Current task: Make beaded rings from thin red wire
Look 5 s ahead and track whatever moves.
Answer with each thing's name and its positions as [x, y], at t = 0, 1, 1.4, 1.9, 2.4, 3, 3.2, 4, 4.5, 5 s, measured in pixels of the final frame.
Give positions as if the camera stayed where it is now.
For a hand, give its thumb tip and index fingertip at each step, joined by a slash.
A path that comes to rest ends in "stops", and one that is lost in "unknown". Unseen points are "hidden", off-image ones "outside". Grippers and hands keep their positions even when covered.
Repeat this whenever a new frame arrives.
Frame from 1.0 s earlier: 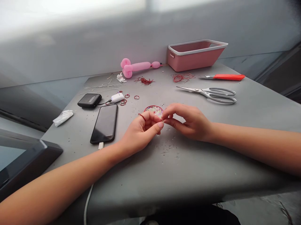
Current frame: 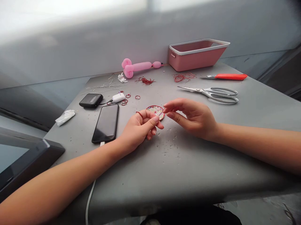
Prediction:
thin red wire strands: [161, 115] [164, 121] [162, 121] [161, 121] [141, 119] [141, 117] [141, 117] [143, 119] [151, 111] [156, 114]
small white bead: hidden hidden hidden hidden hidden hidden hidden [158, 114] [160, 106] [160, 111]
left hand: [162, 116]/[156, 120] [165, 122]/[160, 125] [162, 118]/[158, 124] [162, 118]/[158, 124] [147, 108]/[144, 112] [146, 107]/[143, 111] [146, 107]/[144, 111] [150, 109]/[147, 114] [152, 111]/[149, 116] [157, 115]/[156, 119]
right hand: [168, 115]/[164, 110] [166, 117]/[169, 123] [167, 115]/[170, 121] [166, 114]/[170, 120] [164, 115]/[161, 111] [161, 119]/[156, 113] [163, 111]/[173, 117] [159, 115]/[159, 117] [162, 107]/[163, 107] [162, 112]/[158, 108]

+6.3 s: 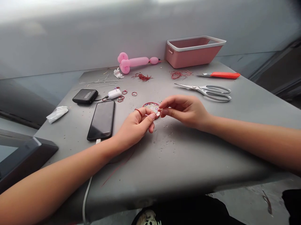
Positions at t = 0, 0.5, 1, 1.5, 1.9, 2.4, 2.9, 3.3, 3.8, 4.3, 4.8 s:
thin red wire strands: [155, 116] [156, 115] [157, 116] [156, 118] [158, 120] [158, 118] [158, 116] [152, 112] [142, 101] [148, 116] [140, 115]
left hand: [157, 114]/[155, 119] [158, 115]/[156, 119] [159, 116]/[157, 120] [158, 123]/[158, 118] [159, 126]/[157, 121] [150, 120]/[153, 121] [145, 118]/[151, 118] [142, 115]/[144, 116] [137, 109]/[142, 110] [146, 104]/[148, 102] [146, 103]/[144, 101]
right hand: [162, 113]/[161, 110] [162, 113]/[162, 110] [163, 115]/[162, 113] [161, 119]/[161, 121] [160, 122]/[163, 125] [162, 119]/[164, 122] [164, 116]/[164, 121] [164, 110]/[164, 115] [163, 111]/[164, 114] [159, 117]/[159, 120] [163, 107]/[161, 108]

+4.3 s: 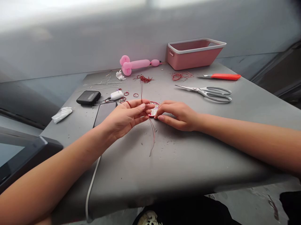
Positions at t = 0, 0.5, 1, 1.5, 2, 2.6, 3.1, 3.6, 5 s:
thin red wire strands: [149, 117] [141, 116] [156, 129] [156, 137] [156, 136] [154, 135] [154, 119] [147, 135] [145, 132]
small red dish of beads: [152, 110] [151, 108] [144, 103] stops
small white bead: hidden hidden hidden hidden hidden [154, 132] [151, 132] [148, 133] hidden
left hand: [147, 105]/[149, 103] [147, 104]/[145, 102] [159, 121]/[159, 118] [164, 123]/[163, 125] [163, 124]/[161, 125] [163, 121]/[157, 117] [157, 119]/[155, 118] [159, 117]/[152, 117] [155, 119]/[155, 117]
right hand: [159, 118]/[159, 120] [164, 108]/[162, 109] [161, 109]/[156, 106] [160, 109]/[161, 109] [161, 107]/[166, 103] [157, 115]/[161, 111] [156, 116]/[158, 115] [163, 101]/[164, 102] [164, 109]/[162, 113]

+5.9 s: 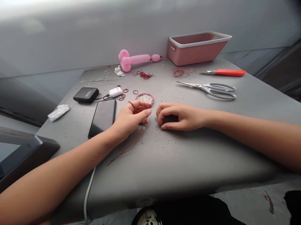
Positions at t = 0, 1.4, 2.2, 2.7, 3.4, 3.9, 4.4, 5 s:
thin red wire strands: [143, 129] [158, 115] [159, 114] [158, 117] [157, 112] stops
left hand: [154, 111]/[151, 108] [156, 119]/[158, 117] [155, 119]/[158, 117] [157, 120]/[159, 114] [157, 117]/[155, 116] stops
right hand: [163, 127]/[161, 128] [166, 109]/[163, 112] [167, 111]/[162, 110] [161, 114]/[157, 108] [162, 103]/[161, 104] [167, 90]/[164, 77] [161, 103]/[161, 103] [164, 96]/[163, 95]

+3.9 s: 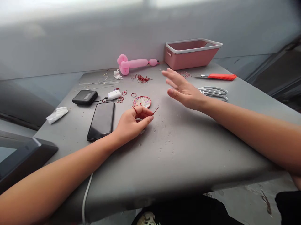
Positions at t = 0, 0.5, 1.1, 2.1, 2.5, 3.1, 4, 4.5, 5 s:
thin red wire strands: [154, 112] [154, 112] [154, 112] [154, 112] [155, 114] [156, 115] [157, 117] stops
left hand: [154, 117]/[152, 116] [154, 117]/[152, 116] [154, 117]/[152, 116] [154, 117]/[152, 116] [154, 118]/[153, 117] [154, 119]/[154, 118] [155, 120]/[156, 119] [155, 121]/[157, 120] [156, 122]/[156, 118]
right hand: [164, 93]/[160, 81] [158, 106]/[158, 105] [161, 98]/[160, 98] [162, 106]/[163, 103] [162, 111]/[162, 97] [162, 111]/[160, 97] [164, 114]/[160, 116] [160, 122]/[155, 112] [161, 118]/[159, 119]

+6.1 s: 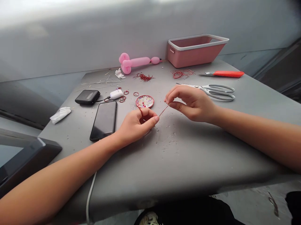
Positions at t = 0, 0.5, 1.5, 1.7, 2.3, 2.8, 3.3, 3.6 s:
thin red wire strands: [160, 115] [159, 119] [152, 110] [153, 103] [153, 105] [156, 110] stops
left hand: [160, 118]/[156, 122] [161, 117]/[156, 122] [158, 114]/[155, 101] [151, 104]/[148, 103] [144, 100]/[142, 103] [149, 103]/[148, 107] [154, 105]/[152, 110] [157, 106]/[155, 110]
right hand: [169, 106]/[169, 108] [173, 102]/[172, 102] [174, 93]/[176, 94] [174, 91]/[177, 92] [175, 84]/[174, 90] [162, 104]/[162, 105] [159, 110]/[159, 109] [158, 110]/[158, 111]

